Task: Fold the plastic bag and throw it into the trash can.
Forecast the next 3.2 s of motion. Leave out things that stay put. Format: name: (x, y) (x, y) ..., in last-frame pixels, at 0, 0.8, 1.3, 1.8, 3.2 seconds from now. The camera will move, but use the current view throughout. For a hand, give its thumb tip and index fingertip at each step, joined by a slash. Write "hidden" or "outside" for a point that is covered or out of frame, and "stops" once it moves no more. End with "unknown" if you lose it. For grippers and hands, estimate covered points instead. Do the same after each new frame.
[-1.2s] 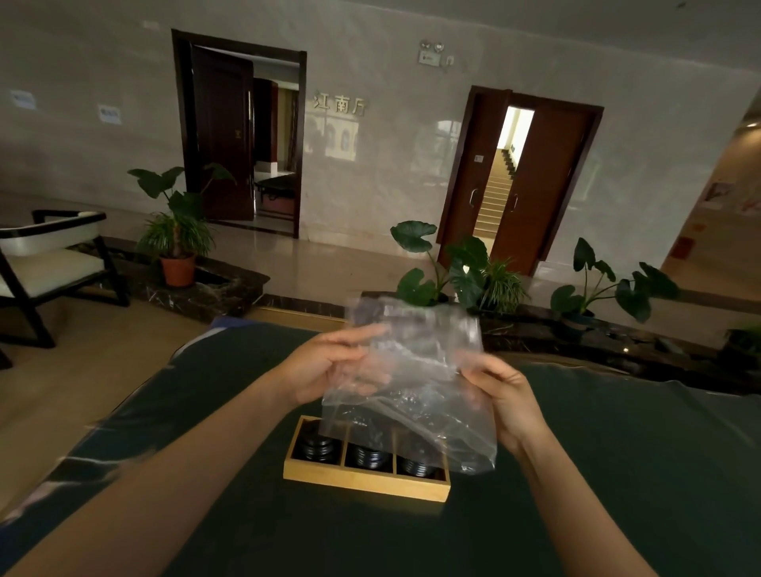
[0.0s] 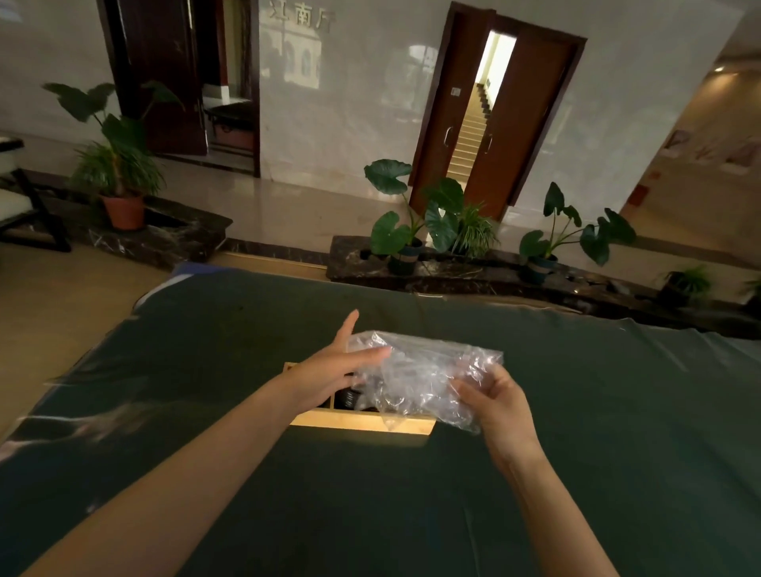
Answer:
clear plastic bag: (423, 377) (442, 388) (433, 375) (631, 489) outside
left hand: (389, 352)/(365, 314) (397, 374)/(395, 359) (399, 394)/(389, 357) (561, 474)/(552, 443) outside
right hand: (451, 384)/(455, 366) (456, 419)/(455, 399) (464, 403)/(456, 395) (663, 530)/(656, 527) outside

